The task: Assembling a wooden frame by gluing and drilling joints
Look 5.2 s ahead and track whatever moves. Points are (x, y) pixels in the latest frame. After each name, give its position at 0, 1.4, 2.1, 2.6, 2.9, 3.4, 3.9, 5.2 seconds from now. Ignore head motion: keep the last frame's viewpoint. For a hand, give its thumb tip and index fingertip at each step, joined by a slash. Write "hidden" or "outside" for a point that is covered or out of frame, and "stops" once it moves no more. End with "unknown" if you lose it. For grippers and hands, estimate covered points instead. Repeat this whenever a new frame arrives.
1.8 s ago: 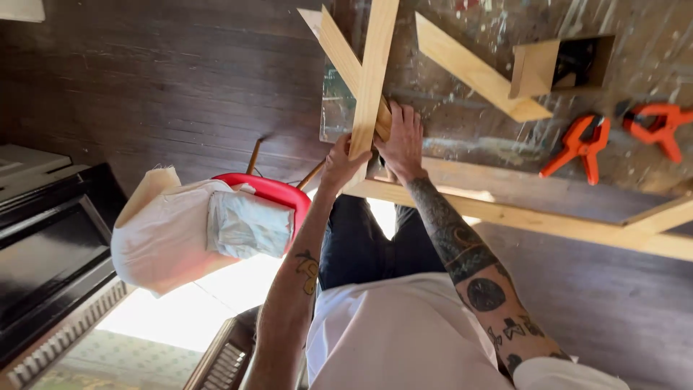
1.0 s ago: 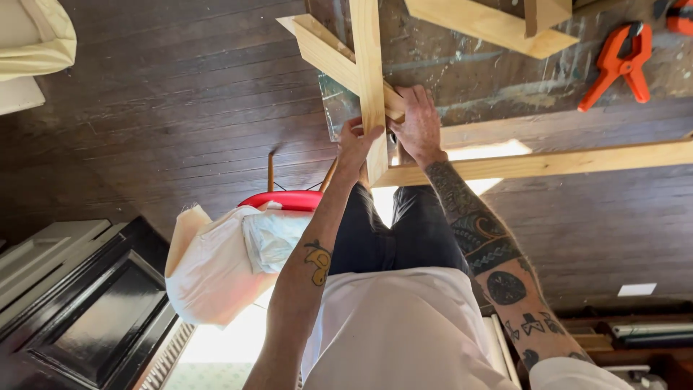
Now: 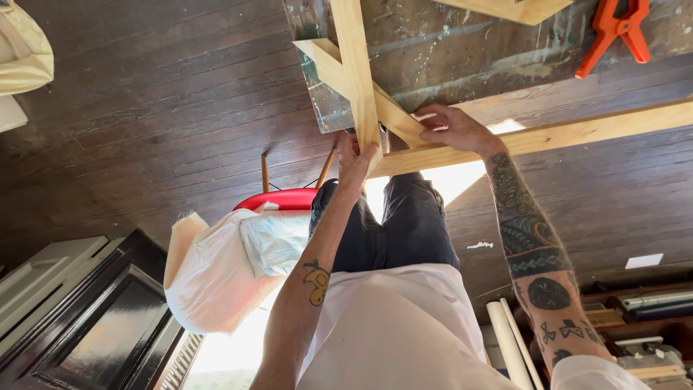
mitred wooden brace: (507, 8) (507, 8) (454, 26) (454, 75) (515, 101) (531, 100) (508, 98) (545, 90)
stacked pair of mitred wood pieces: (370, 95) (388, 116) stops
left hand: (378, 144)/(368, 138) (356, 125)/(343, 119) (349, 117)/(322, 103) (353, 59)/(373, 41) (353, 60)/(378, 45) (354, 41)/(375, 48) (352, 45)/(382, 42) (350, 46)/(370, 54)
right hand: (418, 137)/(414, 111) (430, 121)/(431, 104) (442, 71)/(456, 36) (425, 116)/(439, 82) (451, 112)/(446, 95) (481, 142)/(471, 126) stops

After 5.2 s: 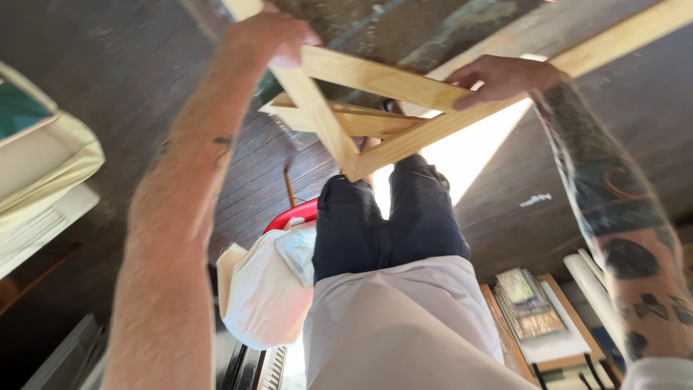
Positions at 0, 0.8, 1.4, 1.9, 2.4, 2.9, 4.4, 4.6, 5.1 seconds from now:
mitred wooden brace: (381, 79) (382, 80) (377, 75) (399, 68) (408, 160) (433, 49) (373, 236) (335, 239) (372, 233)
left hand: (285, 58)/(312, 56) (300, 74)/(312, 52) (390, 96)/(420, 69) (409, 94)/(409, 44) (412, 176)/(387, 151) (452, 106)/(418, 87) (413, 271)/(386, 250) (369, 260)/(350, 249) (398, 263)/(373, 243)
right hand: (455, 104)/(444, 96) (454, 109)/(435, 92) (456, 109)/(439, 82) unknown

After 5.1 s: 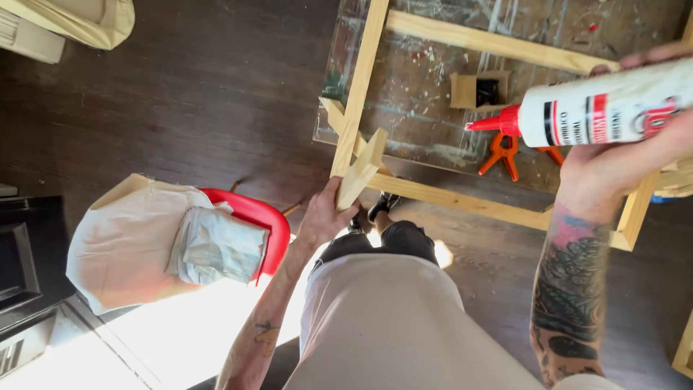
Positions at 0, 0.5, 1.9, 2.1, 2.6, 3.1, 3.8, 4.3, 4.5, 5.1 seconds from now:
mitred wooden brace: (361, 171) (397, 182) (398, 187) (387, 169) (382, 121) (398, 123) (401, 123) (400, 127) (390, 116) (382, 51)
white glue bottle with red nozzle: (601, 108) (565, 115) (562, 99) (585, 81) (544, 152) (530, 143) (530, 132) (536, 112) (576, 75) (515, 5)
left hand: (357, 203)/(348, 186) (390, 218)/(376, 202) (393, 222)/(384, 200) (376, 213)/(379, 185) (372, 70)/(384, 81) (386, 64)/(394, 78) (392, 66)/(400, 81) (394, 65)/(400, 77) (388, 60)/(398, 71) (378, 27)/(381, 28)
right hand: (671, 106)/(645, 66) (627, 106)/(586, 70) (643, 64)/(654, 53) (675, 79)/(640, 43) (633, 155)/(585, 81) (612, 141)/(556, 80) (599, 117)/(532, 96) (618, 96)/(547, 64) (679, 66)/(622, 22) (510, 16)/outside

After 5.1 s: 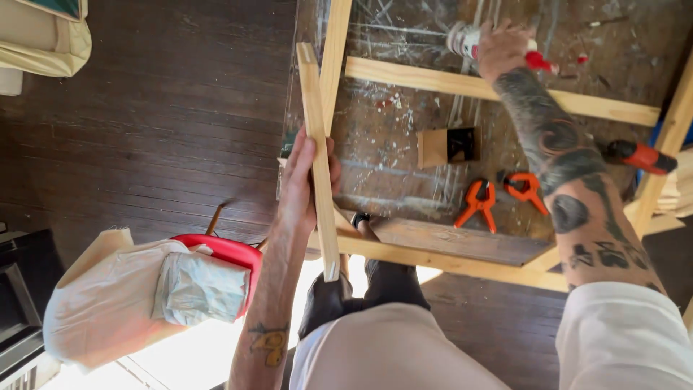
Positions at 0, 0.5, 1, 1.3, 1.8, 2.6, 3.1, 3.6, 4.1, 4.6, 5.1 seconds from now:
mitred wooden brace: (318, 163) (337, 155) (336, 176) (335, 213) (338, 278) (336, 313) (337, 322) (331, 318) (329, 317) (327, 313) (327, 311)
white glue bottle with red nozzle: (489, 46) (491, 31) (471, 34) stops
left hand: (309, 142)/(317, 131) (340, 185)/(331, 142) (339, 205)/(335, 160) (335, 244)/(334, 192) (330, 321)/(333, 258) (324, 361)/(331, 294) (322, 377)/(332, 305) (318, 372)/(330, 301) (315, 367)/(325, 296) stops
right hand: (484, 58)/(489, 19) (479, 40)/(485, 35) (481, 46)/(474, 39) (416, 130)/(402, 105) (407, 276)/(383, 263) (423, 321)/(376, 295) (437, 302)/(384, 284) (432, 302)/(377, 296) (434, 304)/(393, 285) (408, 354)/(352, 348) (412, 345)/(364, 321)

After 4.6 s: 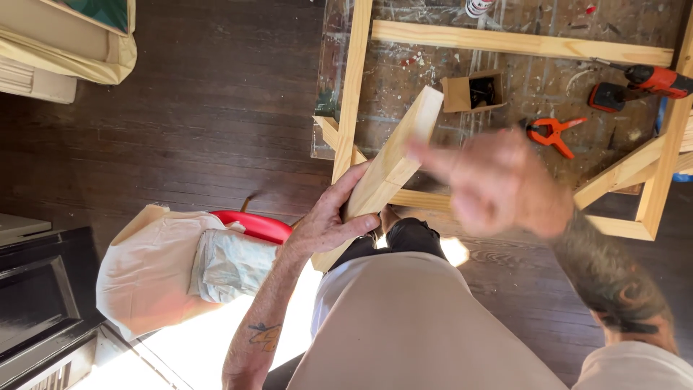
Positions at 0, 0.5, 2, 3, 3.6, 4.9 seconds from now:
mitred wooden brace: (382, 177) (382, 174) (385, 174) (368, 111) (397, 107) (401, 112)
left hand: (376, 218)/(379, 165) (375, 217)/(378, 162) (373, 220)/(380, 164) (360, 53)/(378, 60) (382, 42)/(388, 51) (390, 52)/(399, 60)
right hand: (463, 177)/(416, 158) (469, 149)/(428, 120) (492, 144)/(442, 126) (465, 182)/(425, 165) (443, 246)/(395, 215) (452, 210)/(404, 194)

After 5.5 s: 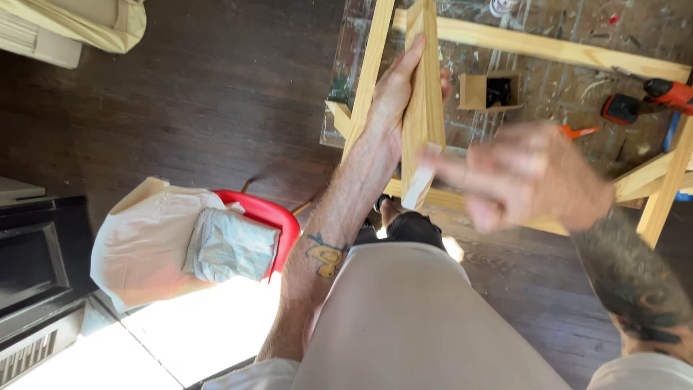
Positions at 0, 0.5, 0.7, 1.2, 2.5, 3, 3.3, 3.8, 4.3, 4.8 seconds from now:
mitred wooden brace: (423, 97) (422, 97) (423, 95) (425, 98) (422, 92) (420, 91) (422, 90) (286, 43) (279, 76) (303, 75)
left hand: (421, 40)/(428, 48) (422, 34)/(431, 45) (422, 32)/(431, 41) (424, 33)/(431, 34) (419, 25)/(425, 35) (417, 23)/(427, 33) (417, 22)/(428, 30) (304, 12)/(278, 18) (291, 42)/(284, 46) (287, 34)/(290, 47)
right hand: (485, 170)/(435, 148) (484, 189)/(436, 171) (494, 174)/(455, 148) (474, 208)/(432, 196) (464, 245)/(407, 215) (481, 206)/(435, 167) (489, 229)/(445, 187) (437, 188)/(488, 127) (414, 174)/(474, 103) (448, 184)/(503, 120)

